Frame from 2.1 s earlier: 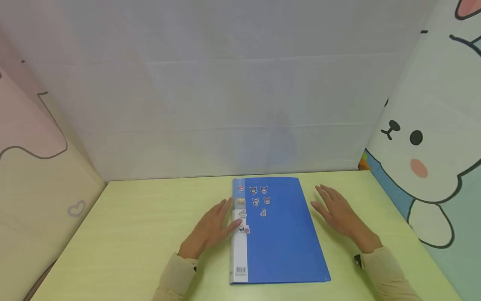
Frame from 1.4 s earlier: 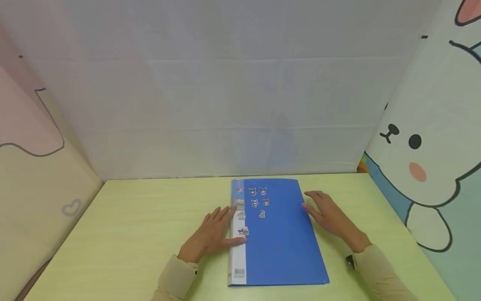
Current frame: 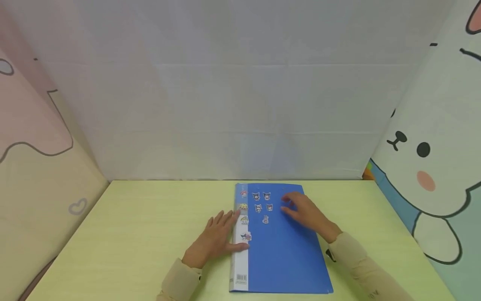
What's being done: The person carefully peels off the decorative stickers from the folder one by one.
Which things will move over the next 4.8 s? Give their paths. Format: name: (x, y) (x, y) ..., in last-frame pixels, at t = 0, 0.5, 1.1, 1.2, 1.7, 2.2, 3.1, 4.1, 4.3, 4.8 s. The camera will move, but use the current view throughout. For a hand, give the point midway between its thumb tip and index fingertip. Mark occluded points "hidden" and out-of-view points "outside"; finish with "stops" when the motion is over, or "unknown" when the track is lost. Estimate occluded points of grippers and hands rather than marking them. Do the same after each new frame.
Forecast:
purple cartoon character sticker: (270, 207) (270, 207) (270, 208) (269, 208) (269, 208) (271, 207) (289, 204) (315, 204) (318, 205) (324, 207)
right hand: (282, 205) (274, 205) (270, 207) (270, 207) (269, 205) (272, 203) (291, 200) (317, 201) (320, 201) (326, 205)

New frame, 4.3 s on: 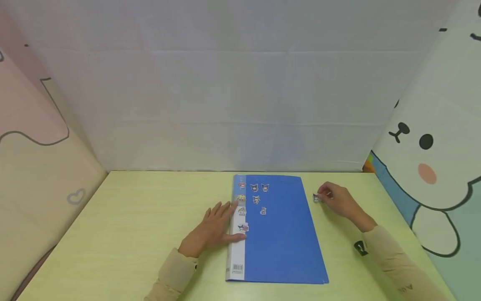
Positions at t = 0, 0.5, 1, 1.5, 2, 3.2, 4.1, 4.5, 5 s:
right hand: (318, 194) (325, 198) (323, 198) (308, 196) (293, 198) (271, 205) (263, 211) (264, 210) (273, 207)

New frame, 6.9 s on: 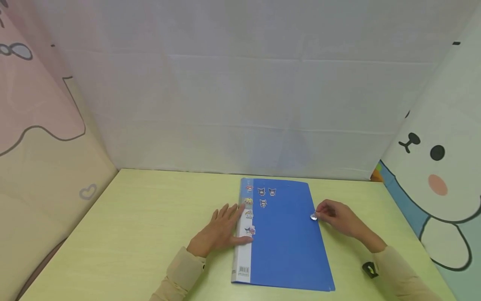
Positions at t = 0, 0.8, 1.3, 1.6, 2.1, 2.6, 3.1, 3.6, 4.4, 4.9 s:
small pale cartoon sticker: (314, 217) (328, 221) (332, 220) (332, 219) (332, 220) (331, 220) (331, 220) (331, 220) (331, 220) hidden
right hand: (316, 214) (330, 218) (334, 218) (333, 217) (330, 213) (323, 209) (316, 206) (308, 201) (295, 195) (287, 191)

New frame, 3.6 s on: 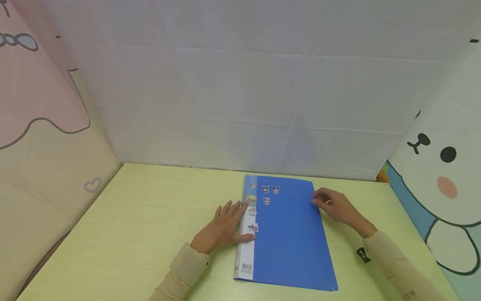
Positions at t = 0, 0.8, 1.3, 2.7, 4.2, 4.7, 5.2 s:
purple cartoon character sticker: (276, 190) (276, 190) (276, 190) (276, 190) (280, 190) (287, 191) (293, 192)
right hand: (313, 200) (299, 194) (291, 190) (280, 189) (282, 187) (288, 187) (295, 189)

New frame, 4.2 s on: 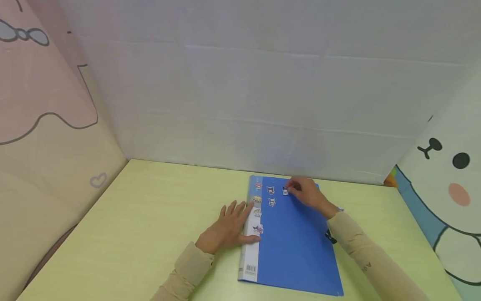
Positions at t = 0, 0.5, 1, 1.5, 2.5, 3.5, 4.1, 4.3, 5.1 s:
purple cartoon character sticker: (286, 191) (292, 193) (299, 194) (308, 197) (329, 201) (349, 212) (351, 214) (352, 213) hidden
right hand: (287, 188) (294, 189) (301, 191) (310, 194) (332, 199) (351, 209) (352, 213) (351, 212) (338, 204)

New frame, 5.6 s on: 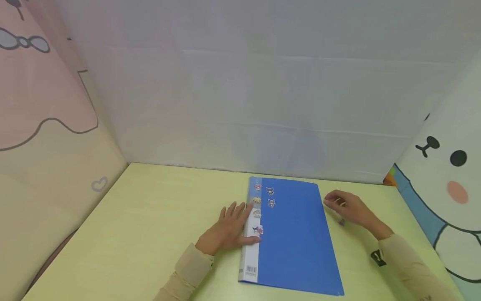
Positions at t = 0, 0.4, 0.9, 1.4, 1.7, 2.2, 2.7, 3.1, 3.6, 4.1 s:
right hand: (325, 202) (318, 201) (307, 199) (296, 198) (290, 198) (281, 199) (275, 200) (273, 201) (273, 201) (279, 200)

